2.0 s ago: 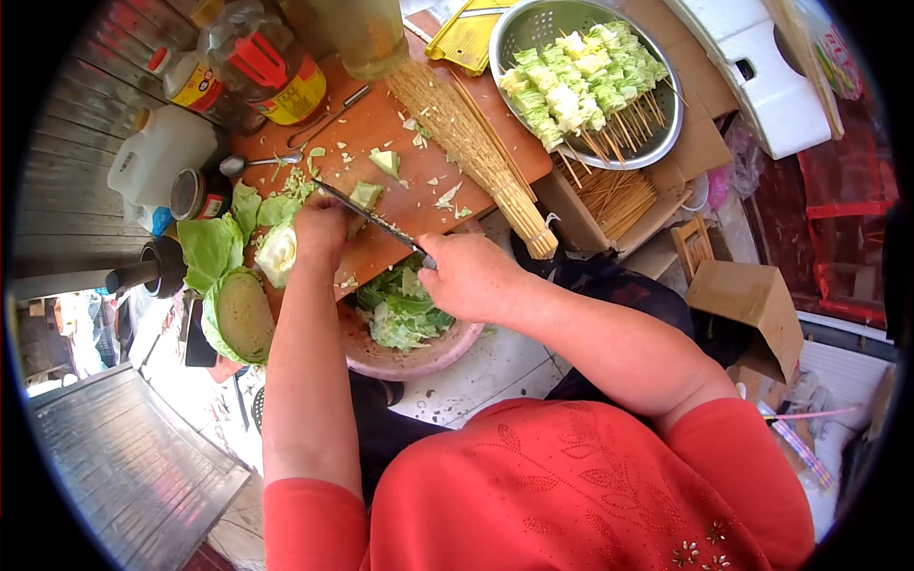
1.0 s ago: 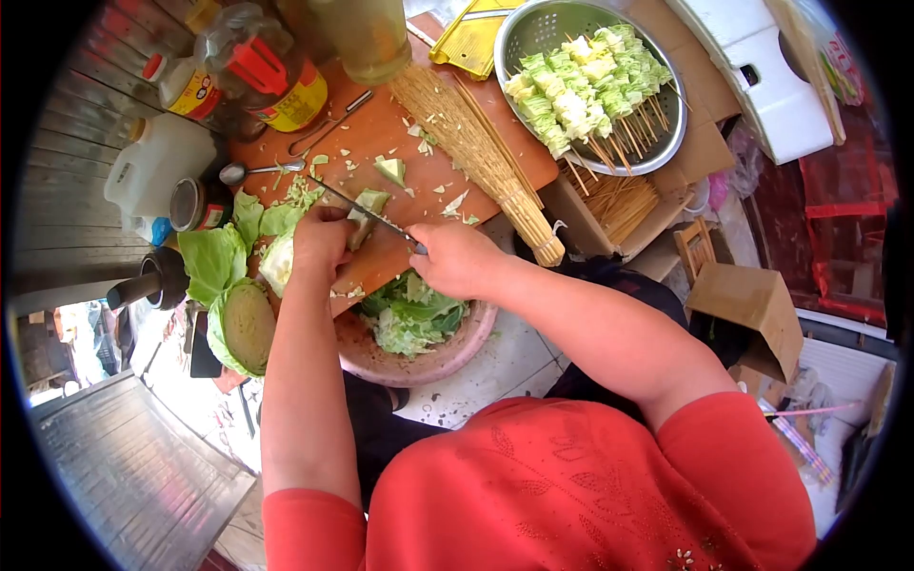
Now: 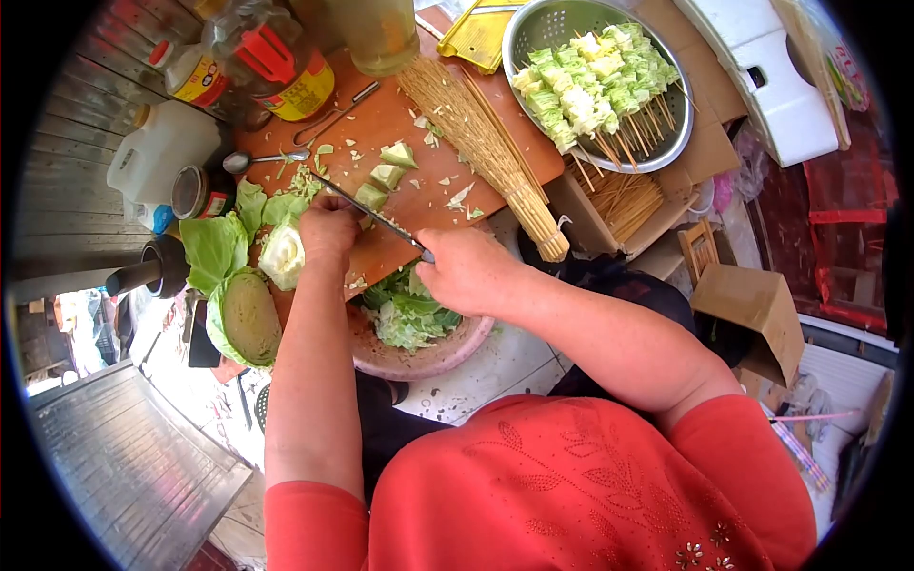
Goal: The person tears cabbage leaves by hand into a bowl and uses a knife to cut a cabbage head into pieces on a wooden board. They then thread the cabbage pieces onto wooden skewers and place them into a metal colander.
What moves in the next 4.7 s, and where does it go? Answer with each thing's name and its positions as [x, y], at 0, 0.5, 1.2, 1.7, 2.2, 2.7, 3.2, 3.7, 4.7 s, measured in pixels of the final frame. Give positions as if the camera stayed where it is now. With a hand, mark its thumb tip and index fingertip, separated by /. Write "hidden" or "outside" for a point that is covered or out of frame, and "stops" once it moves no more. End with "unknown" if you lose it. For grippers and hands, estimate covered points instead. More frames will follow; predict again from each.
kitchen knife with dark blade: [371, 214] [359, 203] [368, 158] [372, 152] [346, 212] [343, 254] [348, 258] [348, 259] [319, 240]
pale cabbage wedge: [281, 256] [281, 256] [281, 256] [281, 256] [304, 252] [333, 249] [340, 247] [339, 246] [320, 264]
thick cabbage strip: [367, 204] [366, 199] [374, 162] [374, 161] [366, 170] stops
left hand: [358, 205]/[353, 203] [357, 207]/[350, 207] [360, 165]/[357, 166] [359, 171]/[359, 165] [282, 247]/[275, 227] [317, 249]/[294, 235] [325, 237]/[305, 231] [326, 237]/[303, 231] [310, 244]/[288, 234]
right hand: [425, 268]/[430, 254] [407, 252]/[415, 239] [405, 208]/[416, 203] [407, 212]/[425, 210] [399, 278]/[405, 261] [407, 310]/[413, 285] [413, 312]/[415, 290] [410, 314]/[413, 293] [384, 283]/[377, 270]

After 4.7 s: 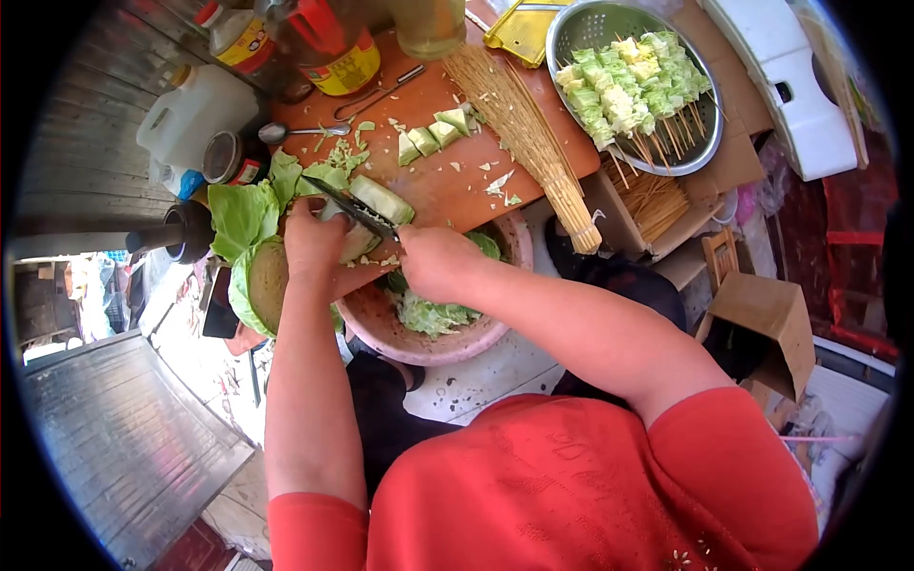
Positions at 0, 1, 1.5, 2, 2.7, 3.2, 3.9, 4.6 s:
kitchen knife with dark blade: [357, 211] [463, 201] [464, 197] [465, 195] [466, 201] [462, 199] [452, 192] [455, 191]
thick cabbage strip: [381, 200] [437, 182] [441, 180] [438, 182] [433, 180] [432, 180] [424, 191] [452, 214]
left hand: [345, 217]/[322, 206] [439, 200]/[426, 187] [439, 196]/[425, 189] [433, 204]/[415, 202] [429, 199]/[416, 187] [433, 193]/[416, 188] [433, 196]/[419, 194] [450, 217]/[437, 210]
right hand: [421, 260]/[413, 247] [516, 266]/[523, 251] [525, 258]/[527, 247] [534, 244]/[524, 231] [528, 261]/[527, 250] [522, 262]/[526, 251] [505, 246]/[509, 236] [507, 253]/[513, 243]

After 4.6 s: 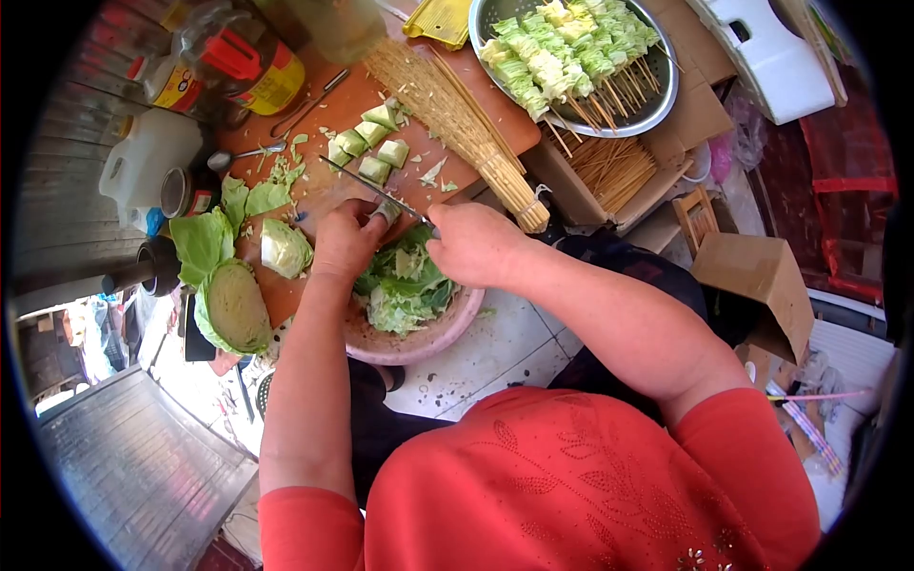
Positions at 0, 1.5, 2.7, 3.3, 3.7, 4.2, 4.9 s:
kitchen knife with dark blade: [377, 190] [372, 157] [312, 221] [297, 261] [290, 256] [280, 245] [275, 206]
pale cabbage wedge: [284, 247] [284, 247] [283, 250] [284, 253] [280, 259] [268, 267] [243, 265]
thick cabbage strip: [386, 213] [367, 175] [368, 167] stops
left hand: [383, 216]/[373, 210] [361, 168]/[364, 178] [276, 257]/[273, 247] [287, 239]/[287, 238] [290, 240]/[289, 239] [289, 245]/[284, 244] [277, 236]/[277, 214]
right hand: [437, 244]/[446, 233] [420, 229]/[428, 207] [378, 280]/[378, 251] [364, 307]/[371, 288] [361, 296]/[363, 282] [345, 282]/[344, 268] [325, 259]/[339, 241]

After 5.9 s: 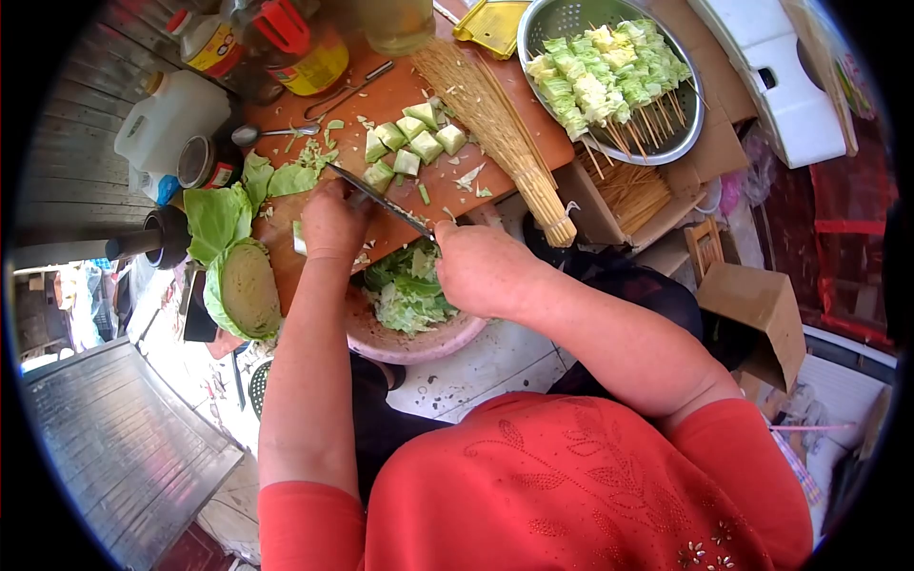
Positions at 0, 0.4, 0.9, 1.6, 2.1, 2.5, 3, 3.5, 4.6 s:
kitchen knife with dark blade: [383, 201] [374, 189] [371, 193] [370, 206] [364, 201] [355, 200] [363, 203] [358, 198] [346, 199]
thick cabbage strip: [371, 183] [367, 185] [356, 206] [358, 203] [357, 203] [351, 214] stops
left hand: [364, 199]/[352, 192] [366, 199]/[351, 190] [357, 219]/[345, 204] [355, 218]/[347, 203] [356, 217]/[347, 202] [352, 219]/[342, 212] [351, 217]/[342, 212] [355, 216]/[343, 210] [357, 220]/[335, 220]
right hand: [449, 263]/[455, 249] [443, 245]/[435, 231] [425, 250]/[438, 237] [432, 263]/[439, 251] [424, 252]/[429, 245] [423, 249]/[415, 240] [425, 252]/[432, 246] [420, 246]/[417, 241] [396, 255]/[406, 241]

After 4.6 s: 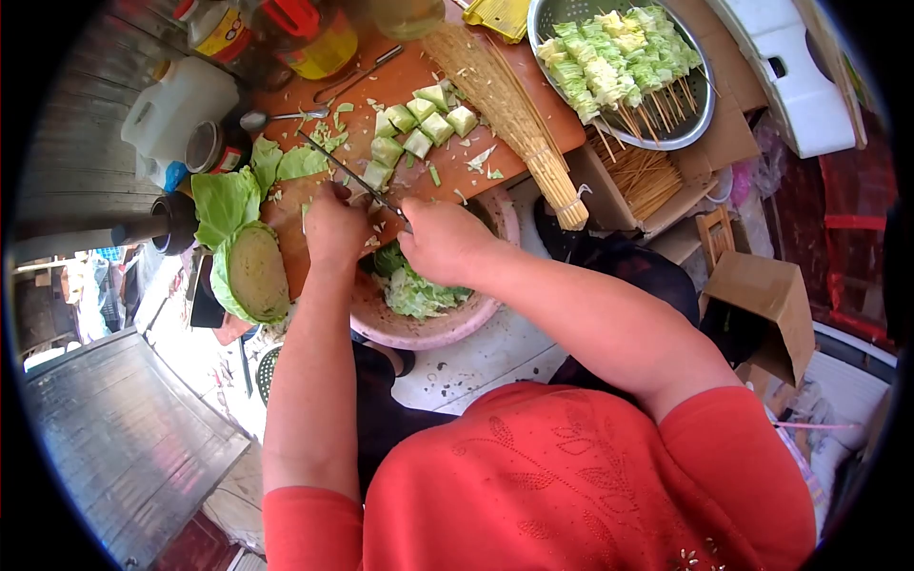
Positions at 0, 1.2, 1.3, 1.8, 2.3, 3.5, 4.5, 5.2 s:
kitchen knife with dark blade: [356, 178] [335, 205] [340, 213] [347, 232] [337, 226] [335, 221] [324, 244] [327, 241]
pale cabbage wedge: [304, 217] [330, 232] [330, 232] [337, 236] [335, 235] [333, 241] [332, 248] [334, 253]
left hand: [366, 202]/[345, 201] [331, 240]/[326, 223] [330, 236]/[326, 232] [333, 229]/[340, 242] [332, 227]/[342, 241] [332, 237]/[325, 236] [324, 237]/[319, 234] [332, 255]/[325, 246]
right hand: [406, 235]/[417, 222] [399, 264]/[411, 246] [401, 269]/[414, 251] [400, 290]/[410, 276] [395, 285]/[398, 272] [400, 277]/[398, 264] [410, 289]/[407, 283] [401, 277]/[396, 267]

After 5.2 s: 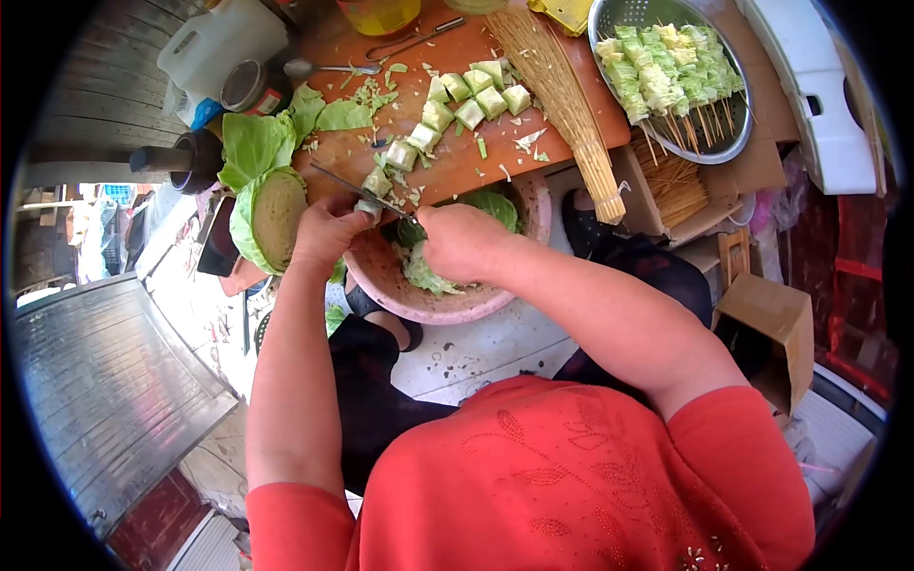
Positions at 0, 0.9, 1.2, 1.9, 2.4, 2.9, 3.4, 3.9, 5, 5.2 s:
kitchen knife with dark blade: [366, 194] [373, 187] [371, 198] [371, 194] [387, 211] [397, 215] [398, 216] [406, 210] [388, 209] [388, 207]
left hand: [366, 212]/[357, 203] [354, 193]/[354, 194] [345, 201]/[352, 206] [343, 198]/[347, 199] [343, 209]/[345, 194] [341, 210]/[338, 208] [346, 202]/[349, 215] [356, 200]/[350, 199] [358, 220]/[347, 201] [359, 219]/[348, 200]
right hand: [439, 242]/[433, 232] [426, 248]/[432, 237] [425, 262]/[425, 252] [426, 257]/[426, 245] [443, 272]/[442, 265] [446, 279]/[448, 273] [451, 277]/[456, 270] [462, 274]/[468, 261] [469, 258]/[468, 243] [481, 256]/[468, 243]

